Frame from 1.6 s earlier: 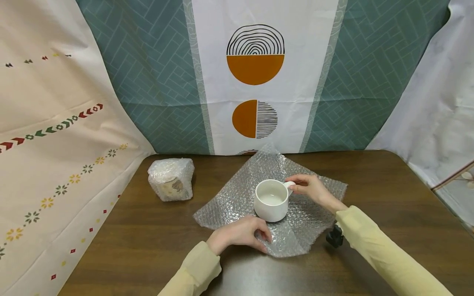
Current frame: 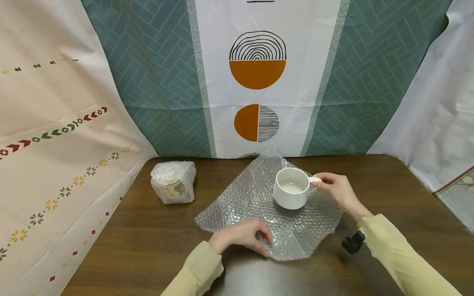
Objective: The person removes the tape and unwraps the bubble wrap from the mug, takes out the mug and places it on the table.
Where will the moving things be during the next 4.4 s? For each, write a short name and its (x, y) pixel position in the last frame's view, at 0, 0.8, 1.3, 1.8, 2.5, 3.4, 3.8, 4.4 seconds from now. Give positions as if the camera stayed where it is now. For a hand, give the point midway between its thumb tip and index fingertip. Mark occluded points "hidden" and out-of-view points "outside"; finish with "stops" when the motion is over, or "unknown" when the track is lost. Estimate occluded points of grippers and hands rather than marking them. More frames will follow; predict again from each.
white mug: (291, 188) (333, 171) (355, 167) (367, 167) (372, 172) (371, 172) stops
right hand: (311, 180) (358, 170) (378, 168) (387, 169) (393, 174) (391, 175) (370, 164) (310, 207)

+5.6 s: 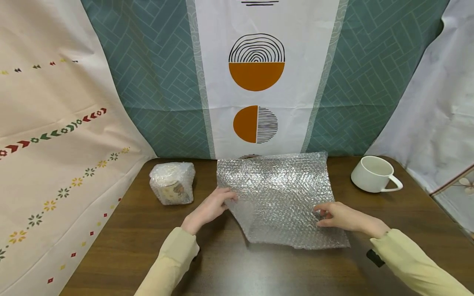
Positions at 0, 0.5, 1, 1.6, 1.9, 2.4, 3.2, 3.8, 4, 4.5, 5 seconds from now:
left hand: (229, 203) (227, 204) (231, 220) (232, 221) (233, 210) (218, 185) (170, 171) (146, 173) (147, 174) stops
right hand: (313, 219) (311, 217) (310, 215) (310, 211) (306, 201) (272, 177) (215, 173) (194, 186) (189, 187) (182, 188) (180, 191)

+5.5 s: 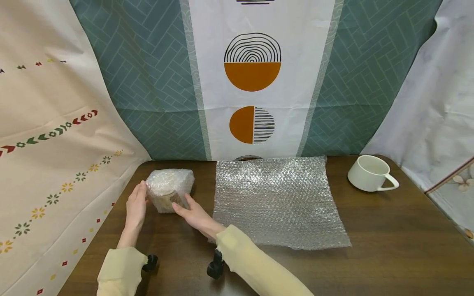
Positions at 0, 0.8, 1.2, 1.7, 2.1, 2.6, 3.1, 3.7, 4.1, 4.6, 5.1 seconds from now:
bubble-wrapped patterned mug: (170, 190) (171, 193) (171, 192) (172, 194) (170, 190) (178, 188) (189, 185) (205, 181) (218, 181) (232, 181) (245, 183)
left hand: (141, 182) (142, 183) (146, 185) (149, 184) (147, 181) (156, 180) (168, 177) (185, 175) (199, 175) (214, 175) (228, 176)
right hand: (177, 199) (184, 191) (182, 189) (182, 189) (181, 185) (191, 180) (202, 176) (218, 171) (231, 172) (246, 173) (260, 175)

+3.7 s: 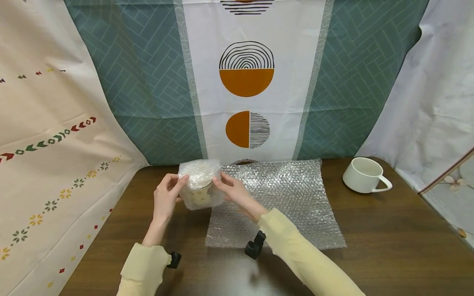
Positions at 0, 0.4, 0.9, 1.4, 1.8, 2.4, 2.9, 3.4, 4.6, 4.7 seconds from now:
bubble-wrapped patterned mug: (201, 184) (214, 184) (227, 184) (240, 185) (253, 187) (264, 190) (265, 196) stops
left hand: (182, 178) (196, 178) (210, 179) (224, 179) (238, 181) (250, 185) (250, 192) (251, 192) (246, 188) (246, 188)
right hand: (215, 174) (227, 175) (241, 176) (256, 177) (270, 180) (281, 185) (281, 191) (281, 190) (285, 192) (285, 192)

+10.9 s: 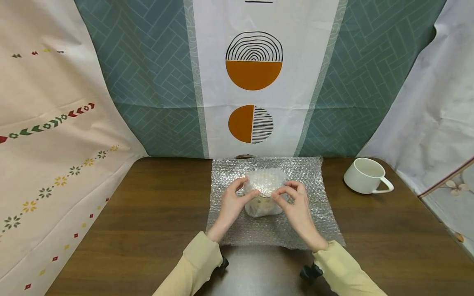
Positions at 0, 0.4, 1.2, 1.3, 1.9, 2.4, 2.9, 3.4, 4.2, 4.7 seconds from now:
right hand: (272, 196) (274, 193) (277, 187) (277, 186) (276, 184) (277, 173) (277, 161) (272, 160) stops

